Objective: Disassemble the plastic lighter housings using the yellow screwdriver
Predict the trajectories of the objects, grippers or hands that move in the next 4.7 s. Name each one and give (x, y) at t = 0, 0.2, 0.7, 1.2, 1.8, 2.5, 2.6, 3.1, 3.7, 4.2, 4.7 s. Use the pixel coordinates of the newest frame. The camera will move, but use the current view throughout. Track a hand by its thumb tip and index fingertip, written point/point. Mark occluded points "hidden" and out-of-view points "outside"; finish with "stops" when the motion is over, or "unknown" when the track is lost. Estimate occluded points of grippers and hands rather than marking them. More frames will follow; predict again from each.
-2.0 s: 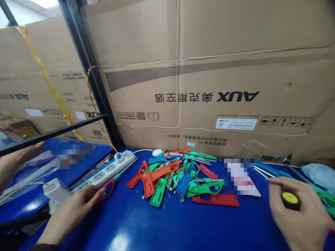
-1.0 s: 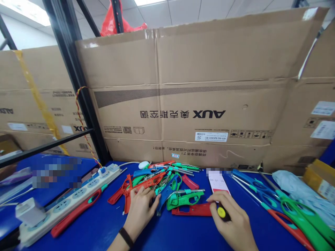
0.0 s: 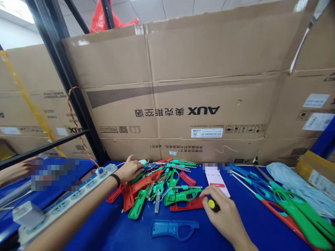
yellow and black screwdriver: (214, 205) (213, 205) (207, 206) (199, 197) (183, 162) (190, 176) (188, 184) (196, 188) (223, 195) (213, 212) (209, 212)
blue lighter housing half: (144, 167) (141, 164) (150, 176) (144, 184) (141, 171) (127, 181) (142, 193) (148, 198) outside outside outside
metal lighter nozzle with wires and igniter: hidden hidden hidden hidden (176, 156) (171, 174) (176, 181) (189, 171) (198, 178) (198, 209) (194, 215)
left hand: (145, 169)/(145, 170) (140, 163)/(139, 166) (144, 174)/(146, 175) (145, 184)/(147, 182) (136, 170)/(138, 168) (123, 179)/(122, 183) (132, 186)/(129, 192) (134, 189)/(129, 197) outside/(167, 240) outside/(172, 247) (166, 206)/(173, 196)
right hand: (207, 196)/(202, 199) (206, 197)/(201, 200) (195, 199)/(193, 183) (196, 193)/(186, 181) (178, 160)/(179, 158) (176, 177)/(177, 174) (173, 185)/(175, 181) (186, 185)/(189, 184) (208, 188)/(208, 185) (198, 213)/(195, 209) (200, 219)/(198, 213)

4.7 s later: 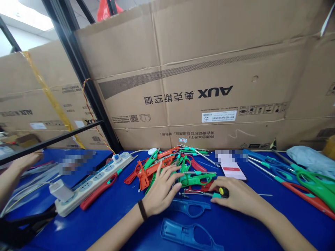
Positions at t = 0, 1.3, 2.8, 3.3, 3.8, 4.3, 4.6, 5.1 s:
yellow and black screwdriver: (224, 192) (219, 194) (217, 208) (216, 204) (215, 205) (217, 206) (218, 202) (222, 197)
blue lighter housing half: (189, 236) (189, 236) (197, 223) (197, 220) (198, 221) (200, 221) (199, 215) (198, 213)
metal lighter nozzle with wires and igniter: (207, 195) (204, 197) (197, 210) (198, 207) (199, 207) (200, 210) (199, 204) (199, 198)
left hand: (179, 185)/(185, 177) (173, 193)/(172, 191) (193, 240)/(193, 216) (194, 239)/(192, 214) (193, 235)/(195, 215) (192, 230)/(198, 220) (191, 225)/(196, 213) (191, 227)/(192, 207)
right hand: (214, 198)/(211, 193) (214, 195)/(212, 198) (206, 210)/(207, 213) (207, 207)/(207, 210) (208, 207)/(207, 210) (210, 209)/(210, 212) (213, 206)/(211, 209) (214, 199)/(210, 200)

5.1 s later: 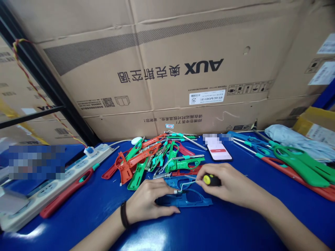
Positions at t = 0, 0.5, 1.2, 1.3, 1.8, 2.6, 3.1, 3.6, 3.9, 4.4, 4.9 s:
yellow and black screwdriver: (211, 180) (210, 181) (207, 186) (207, 186) (204, 186) (216, 192) (214, 192) (211, 190) (212, 189) (213, 188) (209, 188)
blue lighter housing half: (186, 199) (179, 219) (177, 199) (176, 199) (176, 199) (176, 199) (177, 201) (180, 201) (182, 199) (186, 197) (187, 198)
metal lighter nozzle with wires and igniter: (187, 184) (186, 182) (183, 182) (183, 181) (183, 187) (193, 204) (193, 201) (194, 199) (194, 196) (196, 194) (190, 192)
left hand: (179, 214)/(180, 194) (175, 191)/(175, 198) (176, 196)/(174, 185) (173, 185)/(173, 191) (171, 182)/(169, 190) (178, 210)/(179, 195) (180, 212)/(180, 195) (180, 212)/(185, 192) (179, 207)/(186, 189) (180, 206)/(188, 189) (181, 206)/(187, 193)
right hand: (203, 183)/(199, 184) (200, 182)/(196, 184) (198, 182)/(194, 185) (198, 182)/(194, 184) (192, 192)/(189, 189) (205, 205)/(204, 206) (205, 203)/(203, 205) (206, 199)/(204, 202) (206, 197)/(208, 200) (210, 196)/(212, 200) (196, 194)/(200, 195)

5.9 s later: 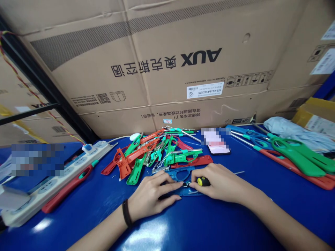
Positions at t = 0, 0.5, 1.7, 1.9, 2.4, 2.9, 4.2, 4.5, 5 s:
yellow and black screwdriver: (203, 181) (205, 175) (208, 175) (207, 179) (208, 183) (206, 178) (202, 180) stops
left hand: (180, 198)/(185, 185) (179, 199)/(185, 178) (178, 180)/(177, 185) (180, 185)/(179, 183) (183, 198)/(184, 185) (182, 199)/(185, 188) (182, 198)/(188, 184) stops
right hand: (192, 184)/(196, 188) (193, 178)/(195, 180) (195, 183)/(198, 183) (198, 185)/(200, 186) (201, 186)/(205, 189) (200, 182)/(203, 186) (203, 180)/(201, 185) (203, 181)/(201, 186) (193, 184)/(192, 181)

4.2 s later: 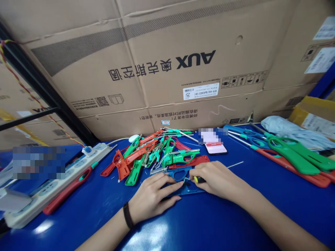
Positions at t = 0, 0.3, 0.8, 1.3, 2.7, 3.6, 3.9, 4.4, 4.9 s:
metal lighter nozzle with wires and igniter: (186, 180) (186, 181) (186, 181) (185, 183) (185, 182) (185, 183) (184, 185) (184, 184) (185, 187)
right hand: (200, 180)/(198, 185) (200, 181)/(197, 186) (190, 184)/(189, 182) (191, 183)/(189, 183) (188, 185)/(188, 184) (188, 180)/(188, 182) (189, 185)/(190, 186) (190, 186)/(190, 190) (191, 189)/(191, 192)

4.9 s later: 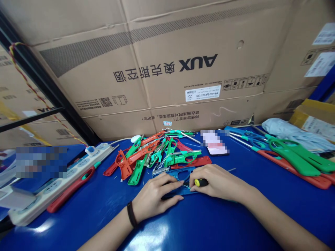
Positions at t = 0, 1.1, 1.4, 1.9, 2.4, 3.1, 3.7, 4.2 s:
yellow and black screwdriver: (200, 183) (198, 180) (196, 180) (196, 184) (211, 179) (209, 182) (216, 171) (211, 174)
metal lighter nozzle with wires and igniter: (187, 187) (188, 187) (188, 187) (189, 189) (199, 190) (196, 189) (203, 187) (197, 188)
right hand: (194, 189)/(194, 192) (191, 184)/(190, 183) (192, 183)/(190, 182) (197, 187)/(195, 191) (203, 199)/(204, 185) (204, 189)/(201, 191) (209, 182)/(204, 182) (203, 187)/(204, 184)

